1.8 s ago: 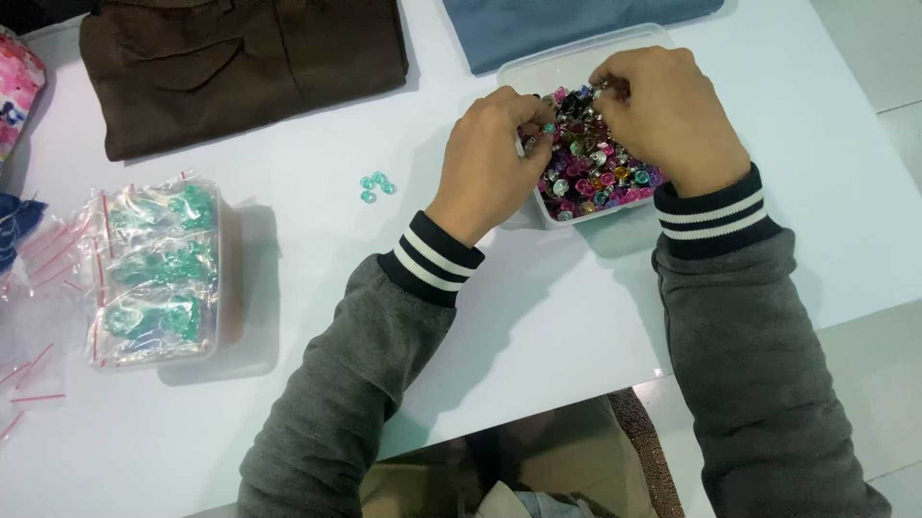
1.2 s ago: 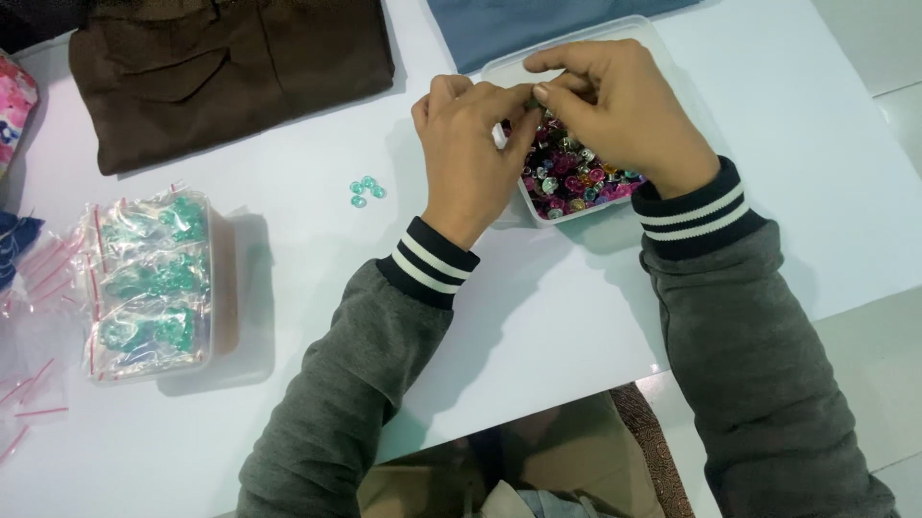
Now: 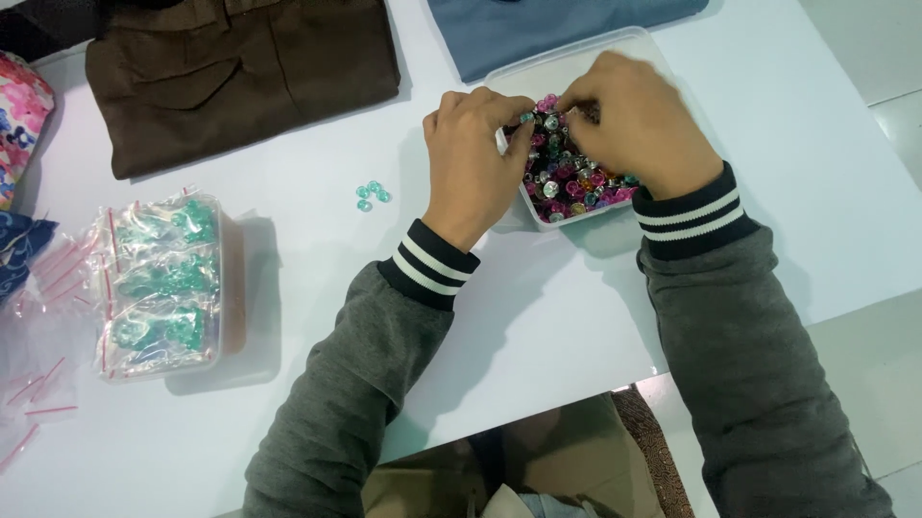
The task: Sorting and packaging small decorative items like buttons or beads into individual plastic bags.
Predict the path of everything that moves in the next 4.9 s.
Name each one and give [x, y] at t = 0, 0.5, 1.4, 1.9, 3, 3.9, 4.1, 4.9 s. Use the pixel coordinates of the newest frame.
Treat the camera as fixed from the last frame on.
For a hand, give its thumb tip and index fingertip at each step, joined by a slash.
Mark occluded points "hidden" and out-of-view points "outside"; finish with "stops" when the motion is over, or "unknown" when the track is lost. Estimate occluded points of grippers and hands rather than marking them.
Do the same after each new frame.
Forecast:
translucent teal button: [527, 118] [530, 118] [525, 104] [487, 155] [372, 221] stops
translucent teal button: hidden hidden [539, 99] [522, 93] [376, 219] [379, 217] stops
left hand: [525, 123]/[534, 108] [527, 124]/[539, 107] [525, 112]/[533, 96] [490, 160]/[488, 144] [377, 231]/[370, 216] [361, 229]/[363, 217] [357, 218]/[355, 216] [501, 206]/[509, 188]
right hand: [569, 110]/[558, 111] [566, 138]/[564, 143] [550, 110]/[539, 103] [531, 99]/[522, 93] [389, 223]/[377, 207] [394, 211]/[386, 198] [398, 217]/[387, 199] [549, 88]/[572, 111]

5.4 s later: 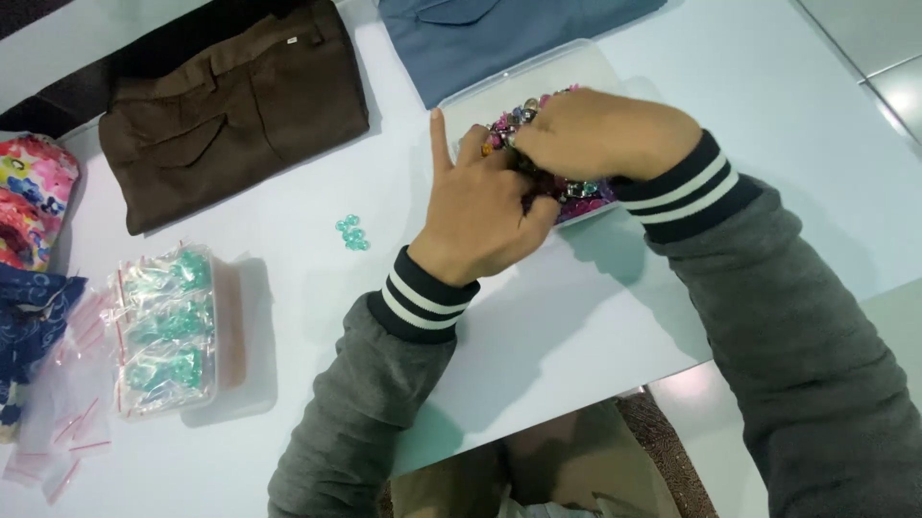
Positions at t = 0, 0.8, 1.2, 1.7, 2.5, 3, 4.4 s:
left hand: [547, 197]/[523, 222] [487, 183]/[494, 192] [523, 186]/[539, 177] [470, 167]/[504, 157] [476, 184]/[496, 199] [478, 180]/[501, 145] [469, 185]/[489, 182]
right hand: [524, 132]/[570, 167] [534, 135]/[565, 150] [581, 90]/[608, 104] [557, 124]/[566, 142] [570, 95]/[559, 112] [545, 138]/[515, 138] [590, 106]/[554, 131]

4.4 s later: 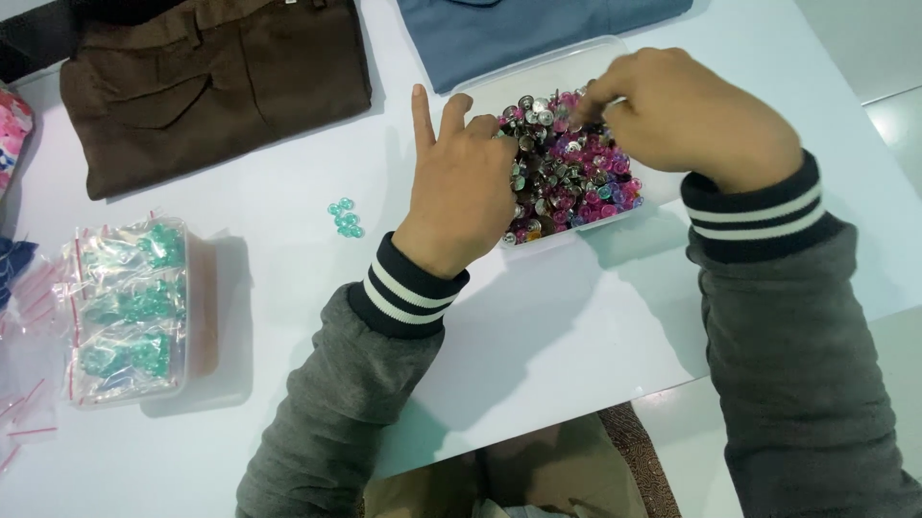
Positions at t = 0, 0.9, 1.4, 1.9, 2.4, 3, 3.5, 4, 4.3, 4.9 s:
left hand: [481, 175]/[501, 173] [479, 167]/[514, 141] [442, 163]/[474, 175] [451, 162]/[483, 165] [448, 155]/[486, 147] [448, 153]/[481, 148] [451, 158]/[482, 153] [460, 152]/[488, 142] [458, 148]/[496, 127] [506, 202]/[507, 224]
right hand: [622, 104]/[577, 126] [608, 101]/[557, 105] [579, 169]/[537, 187] [551, 145]/[494, 144] [615, 129]/[571, 155] [577, 157]/[535, 172] [605, 129]/[572, 159] [589, 121]/[543, 115] [599, 166]/[556, 184] [608, 120]/[575, 148]

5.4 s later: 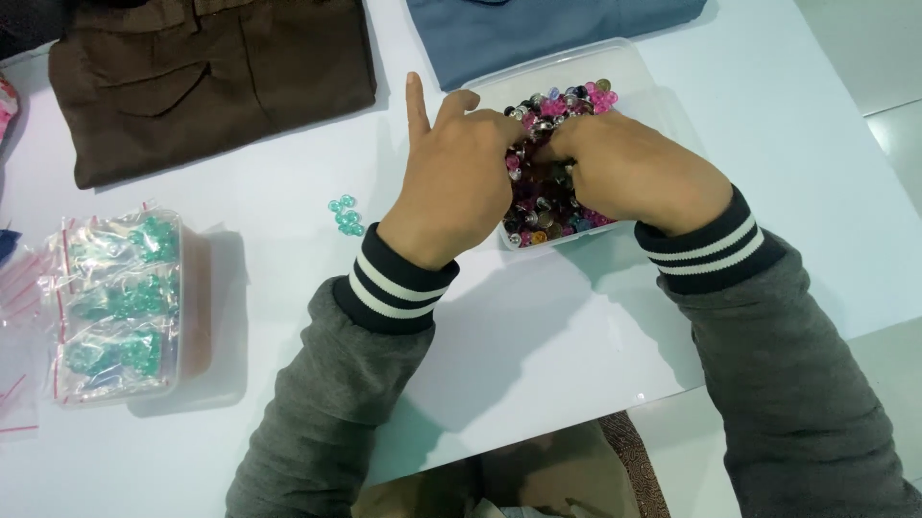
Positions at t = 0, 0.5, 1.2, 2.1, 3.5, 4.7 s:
left hand: [476, 163]/[523, 142] [456, 142]/[508, 123] [448, 181]/[488, 187] [451, 173]/[485, 189] [526, 122]/[519, 169] [502, 138]/[526, 123]
right hand: [592, 164]/[540, 166] [600, 145]/[555, 163] [601, 138]/[545, 146] [537, 185]/[522, 184] [548, 125]/[541, 116] [555, 136]/[542, 126]

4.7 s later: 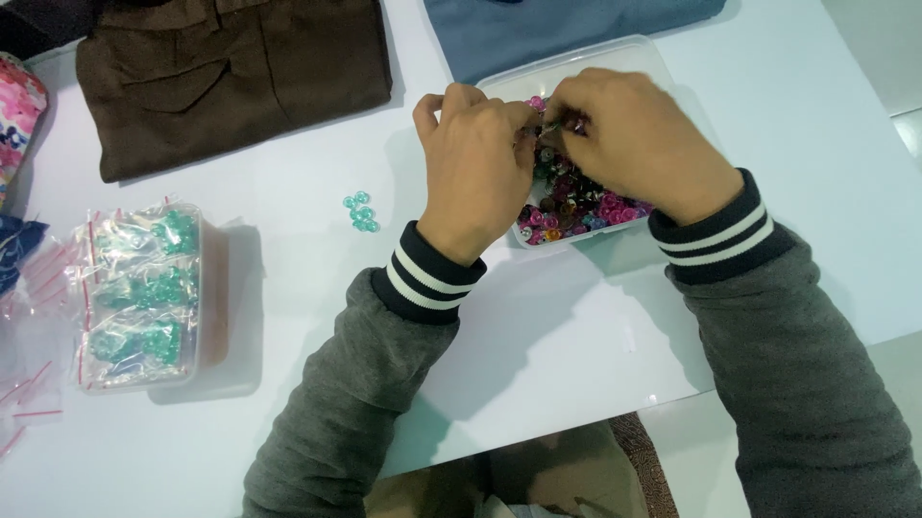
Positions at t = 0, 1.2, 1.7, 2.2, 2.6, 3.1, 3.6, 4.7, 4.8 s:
translucent teal button: hidden [346, 255] [362, 230] stops
translucent teal button: hidden [416, 241] [367, 231] stops
left hand: [514, 136]/[539, 121] [343, 262]/[339, 255] [358, 244]/[354, 237] [357, 245]/[349, 235] [357, 242]/[343, 226] [359, 245]/[333, 219] [381, 305]/[364, 280] [23, 387]/outside [21, 385]/[24, 381]
right hand: [568, 134]/[554, 124] [403, 260]/[393, 238] [360, 238]/[358, 232] [363, 235]/[363, 227] [367, 238]/[361, 219] [366, 236]/[361, 208] [373, 266]/[418, 296] [193, 477]/[238, 475] [192, 479]/[237, 474]

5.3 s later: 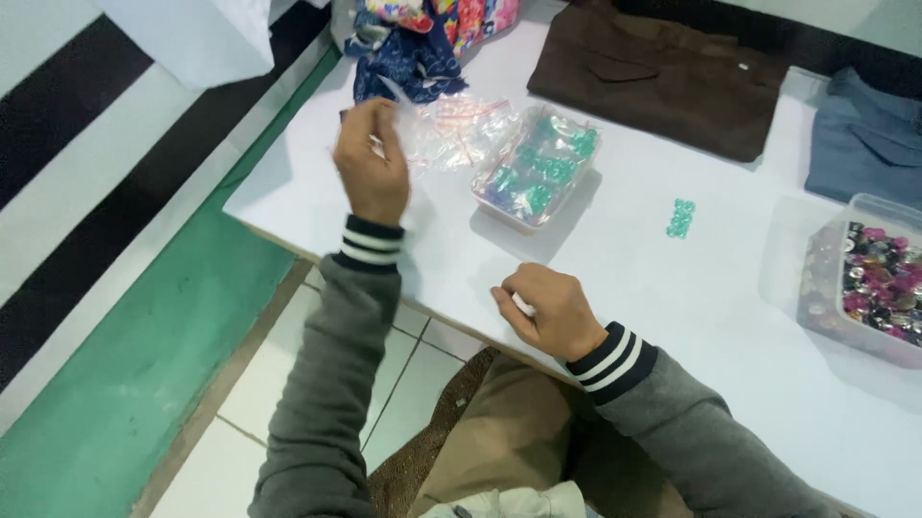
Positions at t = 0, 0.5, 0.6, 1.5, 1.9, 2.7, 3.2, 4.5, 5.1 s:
small clear zip bag with red strip: [395, 95] [710, 157] [730, 155] [772, 139] [741, 130] [744, 142] [732, 155] [734, 189] [726, 191]
left hand: [382, 111]/[397, 106] [708, 153]/[719, 128] [716, 160]/[722, 144] [722, 175]/[733, 174] [726, 172]/[732, 169] [721, 173]/[721, 171] [712, 182]/[745, 146] [731, 218]/[751, 166] [725, 216]/[745, 165]
right hand: [492, 290]/[505, 303] [700, 177]/[697, 181] [725, 171]/[715, 178] [739, 161]/[743, 146] [734, 164]/[740, 150] [729, 178]/[732, 164] [723, 180]/[728, 168] [756, 173]/[744, 195] [743, 175]/[737, 190]

